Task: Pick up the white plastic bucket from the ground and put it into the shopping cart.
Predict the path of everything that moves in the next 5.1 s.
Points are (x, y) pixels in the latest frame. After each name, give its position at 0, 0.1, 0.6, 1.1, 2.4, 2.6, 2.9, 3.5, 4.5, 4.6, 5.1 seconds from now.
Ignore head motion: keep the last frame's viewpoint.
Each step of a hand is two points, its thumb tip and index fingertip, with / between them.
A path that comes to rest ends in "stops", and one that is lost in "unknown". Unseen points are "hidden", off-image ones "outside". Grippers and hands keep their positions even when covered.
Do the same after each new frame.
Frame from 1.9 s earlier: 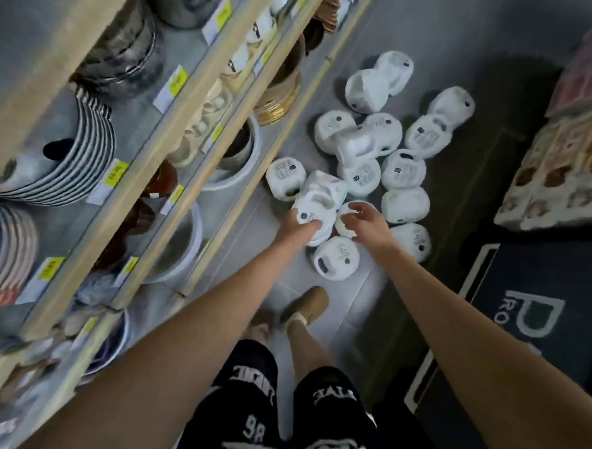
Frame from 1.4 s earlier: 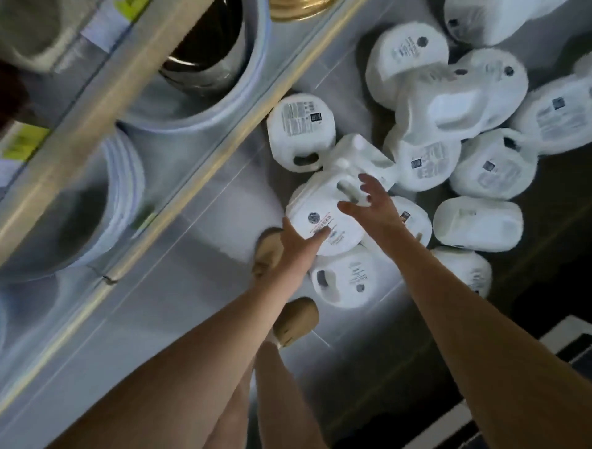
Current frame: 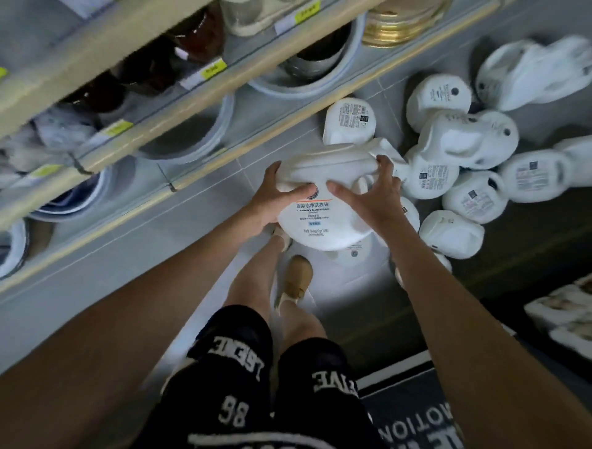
white plastic detergent bucket: (325, 199) (310, 212) (29, 386) outside outside outside outside outside outside outside outside
left hand: (310, 190)/(289, 166) (296, 206)/(270, 175) outside outside outside outside outside outside outside outside outside
right hand: (327, 182)/(376, 155) (315, 198)/(368, 158) outside/(87, 253) outside outside outside outside outside outside outside outside

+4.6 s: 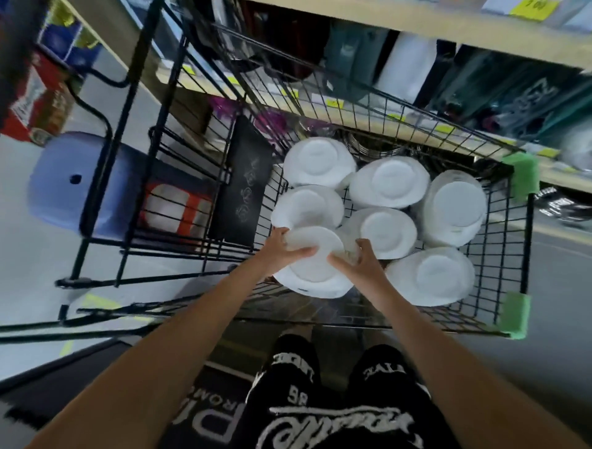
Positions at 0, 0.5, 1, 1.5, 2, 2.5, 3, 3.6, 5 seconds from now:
white plastic detergent bucket: (314, 262) (309, 260) (309, 259) (312, 260) (308, 257) (378, 273) (378, 273) hidden hidden
left hand: (317, 249)/(290, 232) (318, 259)/(304, 240) (301, 264)/(305, 241) (306, 260)/(297, 236) (302, 260)/(294, 235) (424, 236)/(414, 210) outside unknown
right hand: (328, 256)/(346, 244) (325, 263)/(332, 251) (306, 257)/(330, 253) (323, 261)/(335, 253) (323, 258)/(332, 245) (445, 250)/(451, 236) outside unknown

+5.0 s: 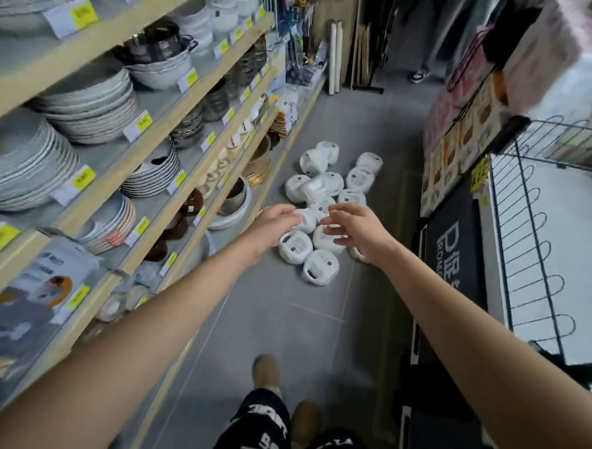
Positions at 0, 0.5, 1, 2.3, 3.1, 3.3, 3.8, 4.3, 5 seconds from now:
white plastic detergent bucket: (320, 268) (320, 268) (320, 268) (320, 265) (285, 196) (260, 151) outside hidden hidden
left hand: (302, 214)/(298, 205) (320, 166)/(315, 166) (323, 209)/(318, 214) (313, 258)/(301, 266) (275, 185)/(251, 203) (253, 134)/(219, 157) outside unknown
right hand: (331, 212)/(326, 210) (338, 169)/(335, 170) (335, 205)/(334, 206) (320, 251)/(324, 254) (285, 176)/(286, 182) (260, 133)/(257, 132) outside unknown

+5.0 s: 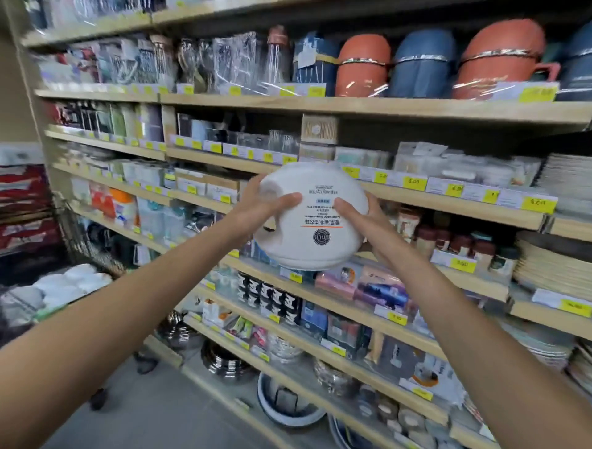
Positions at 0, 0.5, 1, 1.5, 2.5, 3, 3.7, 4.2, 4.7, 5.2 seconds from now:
white plastic detergent bucket: (310, 216) (212, 242) (120, 279) (57, 276) (52, 248) (69, 247) (76, 249) (76, 249) (76, 249) hidden
left hand: (304, 194)/(279, 178) (204, 223)/(188, 217) (109, 260)/(97, 264) (45, 261)/(39, 260) (43, 232)/(44, 232) (51, 246)/(67, 235) (59, 251)/(70, 238) (66, 237)/(75, 229) (94, 251)/(107, 249) (125, 289)/(140, 289)
right hand: (332, 198)/(350, 193) (222, 225)/(234, 224) (127, 263)/(139, 263) (65, 255)/(82, 257) (55, 239)/(78, 238) (54, 246)/(82, 240) (57, 248)/(85, 239) (72, 241)/(89, 239) (97, 263)/(108, 260) (119, 309)/(125, 308)

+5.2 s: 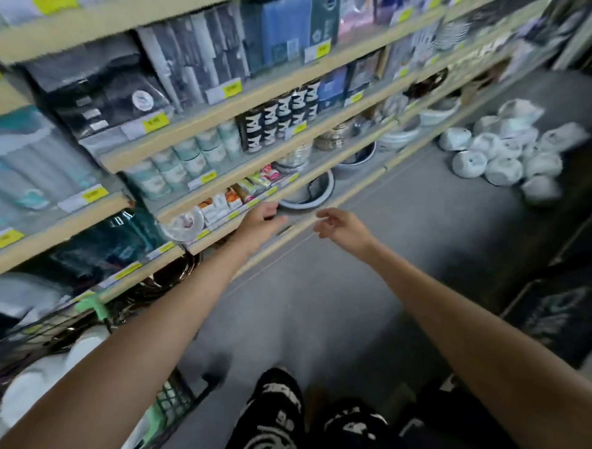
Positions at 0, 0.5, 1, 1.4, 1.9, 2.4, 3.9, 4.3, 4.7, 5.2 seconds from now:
white plastic detergent bucket: (469, 164) (469, 164) (469, 164) (469, 164) (469, 164) (469, 164) (477, 158) (505, 129) (543, 78) (556, 45)
left hand: (286, 215)/(278, 205) (403, 127)/(395, 119) (492, 82)/(484, 80) (554, 57)/(544, 58) (567, 50)/(556, 52) (551, 77)/(532, 85) (482, 150)/(467, 147) (511, 118)/(494, 116) (552, 60)/(523, 67) (558, 31)/(521, 38)
right hand: (317, 226)/(314, 221) (422, 139)/(419, 138) (502, 94)/(496, 97) (555, 68)/(551, 70) (574, 59)/(568, 61) (547, 87)/(544, 92) (486, 151)/(486, 160) (515, 122)/(515, 131) (554, 69)/(555, 78) (570, 29)/(568, 35)

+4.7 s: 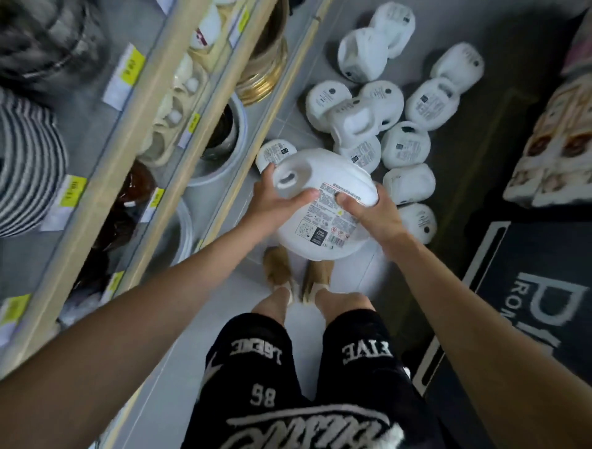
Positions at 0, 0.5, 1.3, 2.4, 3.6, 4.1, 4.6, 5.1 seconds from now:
white plastic detergent bucket: (324, 205) (264, 312) hidden outside outside outside outside outside
left hand: (319, 190)/(281, 163) (230, 315)/(158, 290) unknown
right hand: (336, 197)/(354, 187) (270, 300)/(288, 262) unknown

